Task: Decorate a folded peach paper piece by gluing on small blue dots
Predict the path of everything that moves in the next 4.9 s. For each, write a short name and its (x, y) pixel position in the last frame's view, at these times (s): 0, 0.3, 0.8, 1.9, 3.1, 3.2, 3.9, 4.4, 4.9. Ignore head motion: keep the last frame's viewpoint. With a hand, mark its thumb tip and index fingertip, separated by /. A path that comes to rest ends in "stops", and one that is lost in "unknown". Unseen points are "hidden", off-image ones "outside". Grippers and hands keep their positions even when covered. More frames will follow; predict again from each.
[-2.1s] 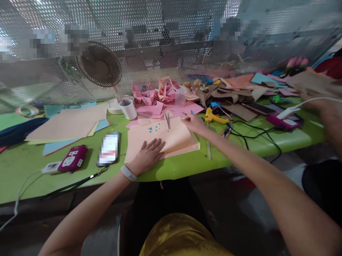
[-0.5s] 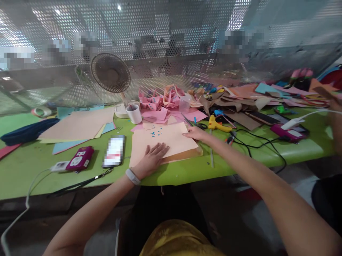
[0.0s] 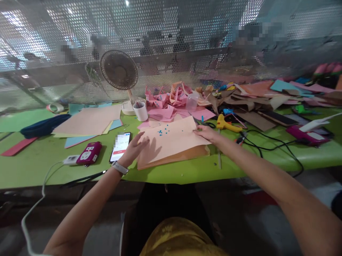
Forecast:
peach paper sheet with blue dots: (171, 138) (171, 135) (173, 120) stops
plain peach paper sheet: (179, 155) (179, 155) (179, 155) (168, 149) (170, 147) (170, 146) (169, 141) (170, 141) (173, 143)
left hand: (149, 140)/(147, 132) (145, 137)/(142, 131) (149, 127)/(148, 123) (151, 126)/(150, 122) (168, 169)/(176, 164) (169, 161)/(173, 154) (174, 168)/(184, 151) (169, 161)/(178, 145) (169, 163)/(178, 145)
right hand: (192, 133)/(194, 132) (194, 130)/(197, 130) (194, 119)/(194, 119) (182, 161)/(177, 146) (197, 150)/(202, 157) (194, 143)/(204, 149) (184, 161)/(181, 146) (184, 165)/(179, 148) (185, 165)/(180, 149)

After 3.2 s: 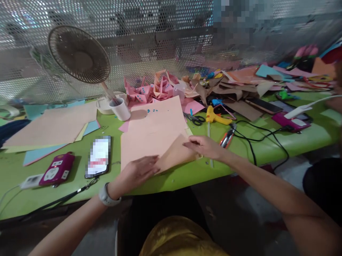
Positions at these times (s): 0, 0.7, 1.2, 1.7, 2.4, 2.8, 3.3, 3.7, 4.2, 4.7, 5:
plain peach paper sheet: (157, 150) (156, 144) (157, 142) stops
left hand: (156, 170)/(161, 160) (163, 176)/(173, 154) (157, 169)/(166, 148) (157, 170)/(165, 148) (156, 172)/(164, 148) (157, 170)/(163, 146) (156, 169)/(161, 145) (156, 170)/(161, 145) (156, 170)/(162, 146) (155, 171)/(162, 147) (156, 167)/(161, 143)
right hand: (182, 145)/(194, 150) (174, 165)/(169, 147) (174, 170)/(168, 150) (175, 170)/(168, 152) (176, 171)/(167, 152) (177, 174)/(166, 152) (175, 172)/(165, 152) stops

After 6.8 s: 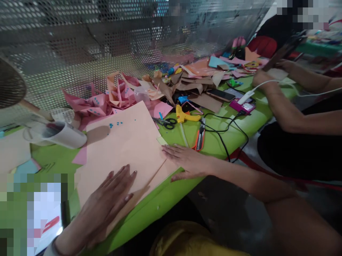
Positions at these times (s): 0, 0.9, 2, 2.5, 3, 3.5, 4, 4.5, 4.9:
plain peach paper sheet: (141, 169) (132, 182) (135, 183) (128, 174) (131, 175) (128, 166) (126, 178) (55, 175) (119, 169)
left hand: (128, 196)/(136, 175) (123, 178)/(130, 175) (123, 182)/(131, 174) (129, 203)/(134, 186) (129, 196)/(141, 183) (73, 209)/(88, 195) (102, 195)/(129, 185) (24, 202)/(46, 177) (95, 211)/(112, 182)
right hand: (171, 183)/(162, 153) (134, 255)/(120, 199) (160, 177)/(152, 168) (156, 173)/(149, 173) (151, 178)/(143, 176) (184, 146)/(178, 145) (182, 165)/(172, 162) (191, 149)/(185, 145) (152, 161)/(140, 141)

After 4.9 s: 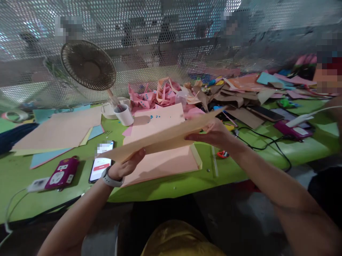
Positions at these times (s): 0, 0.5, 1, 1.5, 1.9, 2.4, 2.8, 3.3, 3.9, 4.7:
plain peach paper sheet: (163, 138) (165, 153) (166, 158) (167, 149) (166, 147) (165, 146) (166, 145) (164, 146) (168, 143) (170, 143)
left hand: (144, 157)/(155, 146) (139, 152)/(152, 148) (142, 172)/(154, 159) (145, 160)/(147, 159) (147, 150)/(139, 156) (149, 149)/(142, 151) (149, 148)/(142, 151) (146, 146)/(142, 141) (168, 175)/(174, 151) (169, 175)/(175, 152)
right hand: (187, 140)/(181, 124) (184, 144)/(176, 145) (191, 162)/(177, 151) (185, 160)/(180, 155) (178, 143)/(186, 148) (177, 141)/(184, 144) (177, 143)/(186, 146) (179, 144)/(187, 146) (181, 143)/(188, 146) (182, 143)/(190, 146)

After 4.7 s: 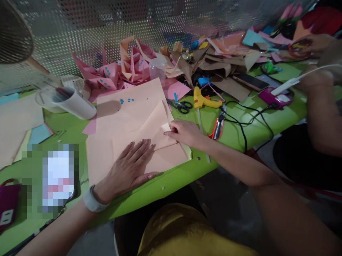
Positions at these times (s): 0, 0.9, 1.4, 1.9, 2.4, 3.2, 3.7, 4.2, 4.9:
plain peach paper sheet: (149, 136) (149, 136) (150, 136) (150, 135) (150, 136) (142, 142) (143, 134) (149, 140) (150, 140)
right hand: (166, 133)/(175, 134) (166, 133)/(174, 134) (170, 123)/(177, 126) (156, 182)/(156, 147) (167, 166)/(170, 140) (159, 179)/(158, 146) (130, 162)/(143, 163) (170, 149)/(183, 150) (171, 142)/(184, 142)

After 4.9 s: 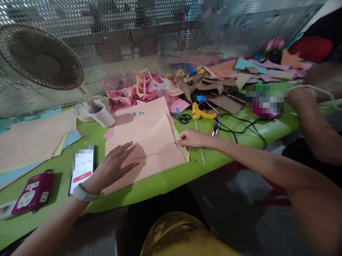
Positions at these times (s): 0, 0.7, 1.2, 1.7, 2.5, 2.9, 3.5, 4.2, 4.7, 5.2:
plain peach paper sheet: (156, 142) (157, 136) (141, 119) (153, 139) (148, 144) (147, 144) (148, 144) (147, 143) (148, 144) (145, 144)
orange utility knife: (215, 130) (215, 130) (215, 130) (215, 130) (215, 130) (215, 130) (215, 130) (215, 130) (218, 137) hidden
left hand: (137, 163)/(138, 144) (145, 150)/(138, 142) (129, 140)/(123, 129) unknown
right hand: (172, 144)/(183, 146) (182, 135)/(169, 128) (168, 123)/(166, 124) (165, 128)/(157, 125) (200, 116)/(199, 115) (197, 116)/(195, 117) (180, 118)/(179, 117) (178, 132)/(178, 132) (215, 137)/(219, 126) unknown

